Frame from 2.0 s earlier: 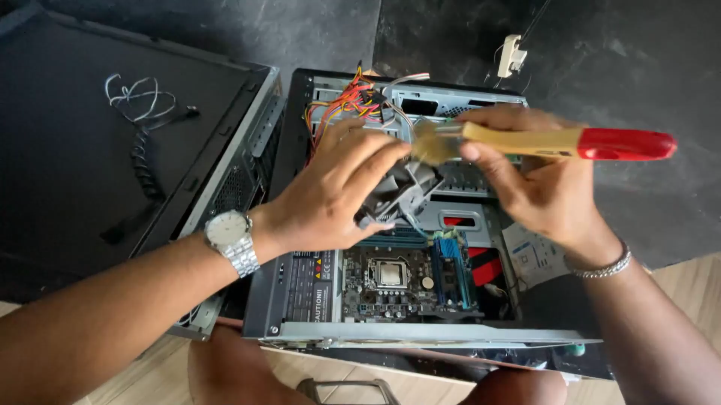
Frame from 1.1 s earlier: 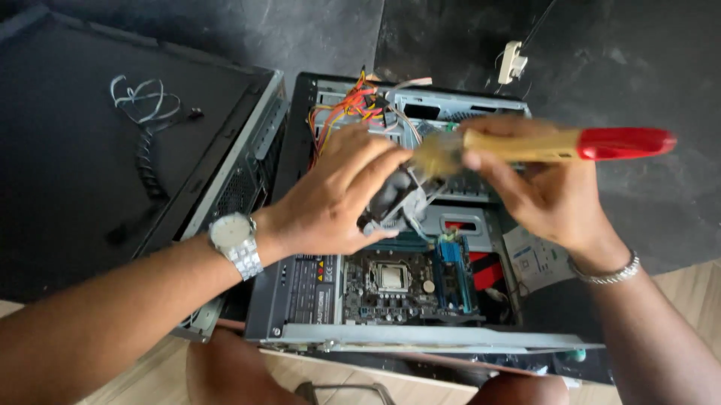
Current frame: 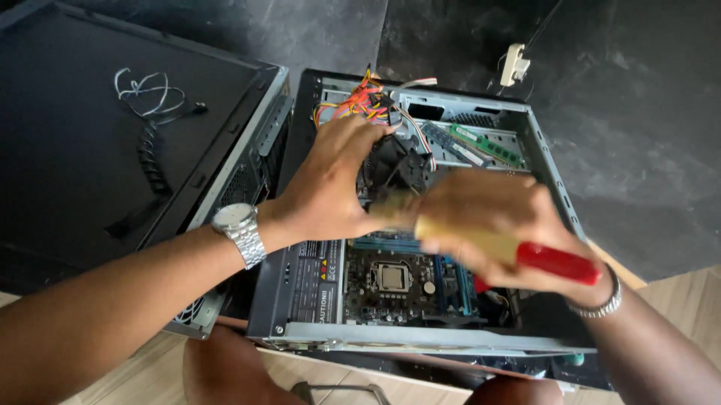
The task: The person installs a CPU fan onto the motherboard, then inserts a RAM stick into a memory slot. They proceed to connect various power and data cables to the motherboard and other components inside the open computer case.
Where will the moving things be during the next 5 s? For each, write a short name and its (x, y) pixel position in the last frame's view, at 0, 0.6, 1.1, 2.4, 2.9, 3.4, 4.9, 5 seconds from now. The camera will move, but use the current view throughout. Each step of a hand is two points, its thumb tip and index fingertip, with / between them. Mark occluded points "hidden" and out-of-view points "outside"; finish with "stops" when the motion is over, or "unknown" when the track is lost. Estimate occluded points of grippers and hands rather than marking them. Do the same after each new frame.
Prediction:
black CPU cooler fan: (394, 171) (390, 170) (390, 163) (396, 204) (395, 203) (397, 177) (390, 162) (391, 160)
paintbrush with red-tipped wooden handle: (484, 241) (529, 163) (550, 134) (546, 176) (496, 207) (594, 174) (527, 199) (514, 202)
left hand: (407, 214)/(392, 138) (406, 210)/(388, 124) (405, 212)/(388, 117) (406, 234)/(412, 159) (402, 231)/(411, 158) (407, 215)/(395, 127) (411, 209)/(375, 112) (412, 211)/(376, 111)
right hand: (435, 230)/(419, 218) (462, 168)/(462, 143) (475, 168)/(466, 145) (468, 178)/(466, 169) (442, 212)/(430, 220) (504, 157)/(495, 143) (496, 170)/(483, 191) (486, 179)/(470, 194)

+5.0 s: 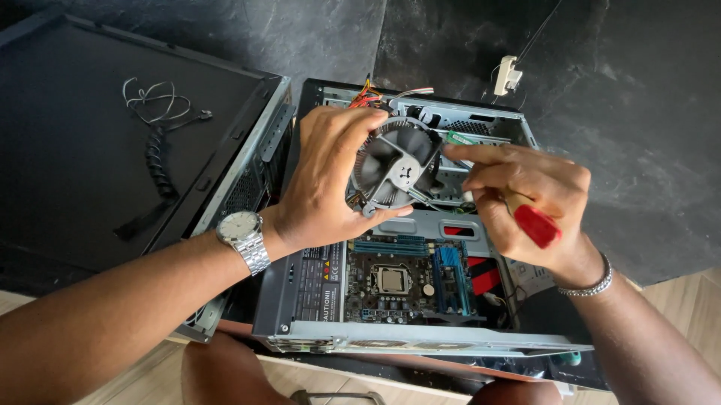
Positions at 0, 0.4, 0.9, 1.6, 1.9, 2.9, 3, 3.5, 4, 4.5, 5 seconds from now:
black CPU cooler fan: (395, 164) (397, 168) (405, 184) (414, 210) (426, 224) (421, 261) (412, 268) (411, 285) (409, 290) (390, 256) (391, 260)
paintbrush with red-tipped wooden handle: (513, 202) (514, 194) (533, 239) (544, 263) (583, 290) hidden hidden hidden hidden hidden hidden
left hand: (415, 213)/(382, 118) (415, 219)/(387, 123) (409, 230)/(401, 136) (408, 260)/(417, 168) (412, 269)/(444, 188) (377, 226)/(375, 207) (370, 219)/(368, 222) (387, 214)/(382, 227) (386, 222)/(374, 235) (370, 283)/(345, 285) (364, 298)/(330, 295)

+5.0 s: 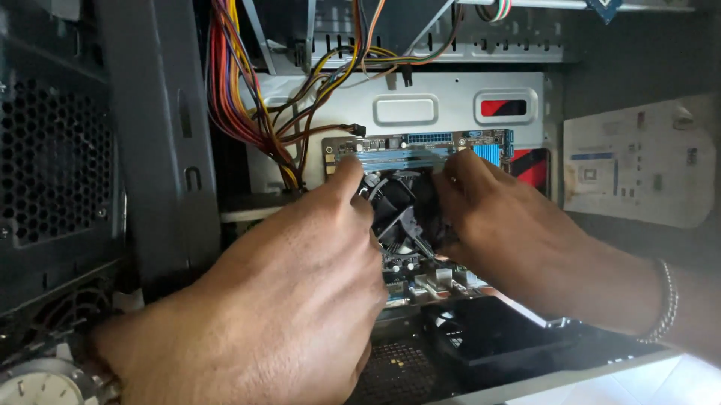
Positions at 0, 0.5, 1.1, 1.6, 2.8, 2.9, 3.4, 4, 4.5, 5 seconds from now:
left hand: (366, 336)/(308, 312) (373, 351)/(316, 332) (402, 370)/(372, 260) (402, 386)/(334, 287) (405, 368)/(320, 302) (405, 369)/(320, 305) (403, 369)/(323, 294) (399, 363)/(331, 283) (405, 355)/(320, 314) (423, 234)/(406, 226)
right hand: (448, 251)/(442, 205) (447, 238)/(445, 198) (360, 186)/(362, 184) (402, 172)/(429, 185) (444, 193)/(463, 192) (443, 193)/(456, 191) (451, 179)/(470, 191) (442, 180)/(459, 188) (455, 184)/(464, 182) (418, 151)/(429, 139)

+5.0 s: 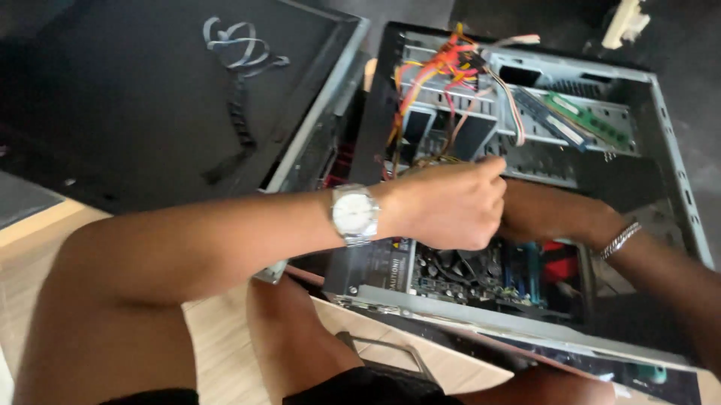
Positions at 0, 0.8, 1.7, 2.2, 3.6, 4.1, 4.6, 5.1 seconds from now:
black coiled SATA cable: (240, 119) (240, 119) (244, 123) (261, 100) (495, 186) (501, 194) (489, 193) (495, 219)
left hand: (478, 212)/(469, 212) (485, 209)/(466, 212) (262, 88)/(225, 79) (301, 54)/(305, 51) (461, 150)/(488, 156) (468, 170)/(491, 173) (504, 176)/(519, 175) (526, 182)/(532, 155)
right hand: (478, 212)/(486, 208) (479, 220)/(490, 216) (488, 237)/(504, 234) (487, 203)/(489, 196) (493, 195)/(499, 194) (527, 206)/(542, 215) (509, 178)/(510, 182) (514, 149)/(525, 141)

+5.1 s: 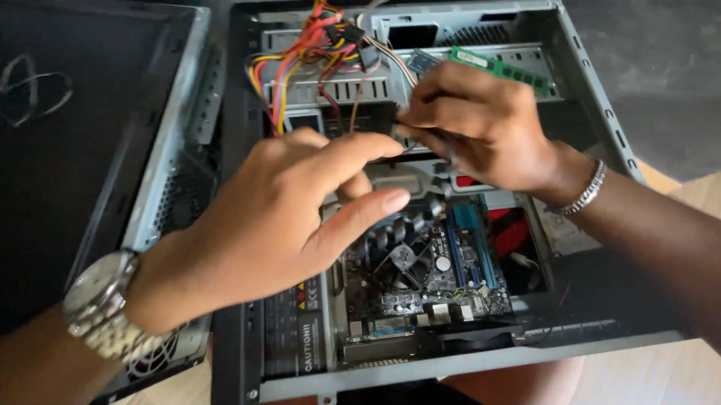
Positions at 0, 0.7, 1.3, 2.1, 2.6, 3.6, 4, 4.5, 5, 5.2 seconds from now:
black coiled SATA cable: (400, 228) (484, 273) (555, 256) (383, 201) (390, 224) (377, 200) (583, 139) (554, 147) hidden hidden
left hand: (402, 197)/(405, 153) (382, 156)/(390, 137) (387, 183)/(381, 170) (387, 218)/(394, 202) (394, 240)/(396, 228) (368, 219)/(364, 204) (427, 298)/(410, 269) unknown
right hand: (401, 135)/(409, 121) (403, 173)/(404, 141) (414, 213)/(394, 198) (394, 218)/(371, 214) (393, 232)/(382, 237) (391, 220)/(362, 205) (445, 186)/(472, 205) (463, 189)/(473, 191) (471, 201)/(483, 196) (465, 196)/(473, 194)

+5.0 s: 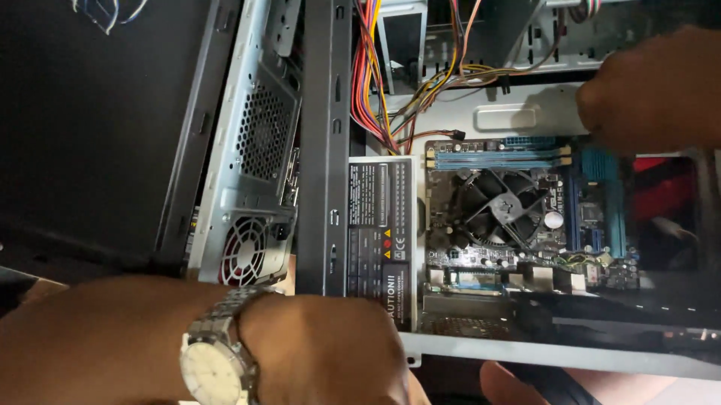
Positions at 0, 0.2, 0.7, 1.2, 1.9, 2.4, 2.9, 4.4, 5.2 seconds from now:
black coiled SATA cable: hidden hidden hidden (604, 128) (668, 81) (692, 64) (629, 108) (636, 160) (636, 160)
blue RAM stick: outside outside outside outside outside outside outside outside (564, 114)
left hand: outside (384, 349)/(381, 382) unknown
right hand: (604, 131)/(623, 126) (597, 124)/(608, 121) (596, 117)/(606, 113) (615, 135)/(632, 115) (638, 130)/outside outside (691, 125)/(686, 134) outside (586, 37)/outside

